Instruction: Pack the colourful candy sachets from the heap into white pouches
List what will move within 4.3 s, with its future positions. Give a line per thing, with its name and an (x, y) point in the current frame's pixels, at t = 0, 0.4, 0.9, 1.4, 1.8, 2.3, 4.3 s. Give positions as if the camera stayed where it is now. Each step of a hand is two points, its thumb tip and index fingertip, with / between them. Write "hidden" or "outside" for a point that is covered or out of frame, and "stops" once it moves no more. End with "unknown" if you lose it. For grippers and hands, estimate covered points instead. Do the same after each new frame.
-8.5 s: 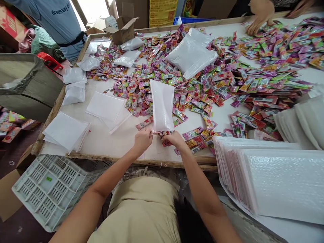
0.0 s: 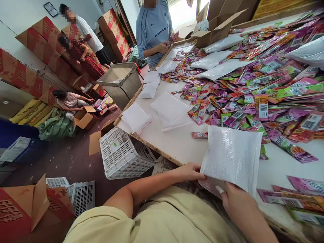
small white bubble pouch: (232, 161) (227, 155) (235, 159) (234, 161) (236, 163) (237, 161) (227, 165)
left hand: (208, 181)/(211, 179) (213, 167)/(209, 168) (215, 159)/(205, 160) (208, 160)/(199, 160) (210, 162)/(200, 160) (214, 162)/(203, 159) (188, 168)/(207, 159)
right hand: (220, 188)/(213, 186) (222, 181)/(212, 164) (238, 181)/(231, 168) (254, 187)/(248, 173) (203, 173)/(197, 173) (204, 172)/(199, 169) unknown

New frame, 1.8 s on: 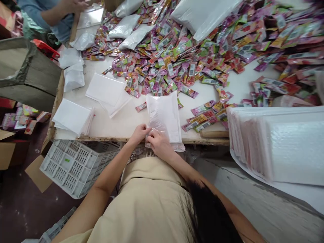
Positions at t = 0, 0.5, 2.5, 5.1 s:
small white bubble pouch: (165, 120) (168, 118) (158, 126) (131, 93)
left hand: (152, 128)/(146, 131) (154, 127)/(147, 129) (141, 143)/(149, 128) (128, 99)/(129, 99)

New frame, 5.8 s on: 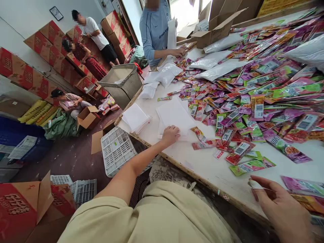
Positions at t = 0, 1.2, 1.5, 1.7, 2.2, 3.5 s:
white adhesive backing strip: (255, 185) (261, 188) stops
right hand: (255, 186)/(251, 179) (260, 188)/(257, 182) (261, 189)/(258, 181) (261, 189)/(259, 182) (262, 190)/(259, 182) (261, 189)/(257, 181)

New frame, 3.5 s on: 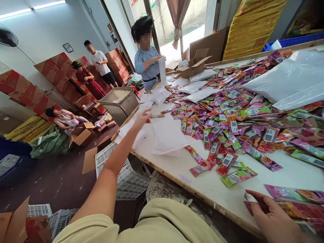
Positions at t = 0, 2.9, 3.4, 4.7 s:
white adhesive backing strip: (251, 198) (245, 184) hidden hidden
left hand: (152, 114)/(151, 110) (201, 164)/(202, 163) (207, 162)/(214, 160) (200, 119)/(196, 111)
right hand: (251, 199)/(247, 193) (235, 177)/(229, 171) (233, 170)/(224, 159) (261, 176)/(285, 172)

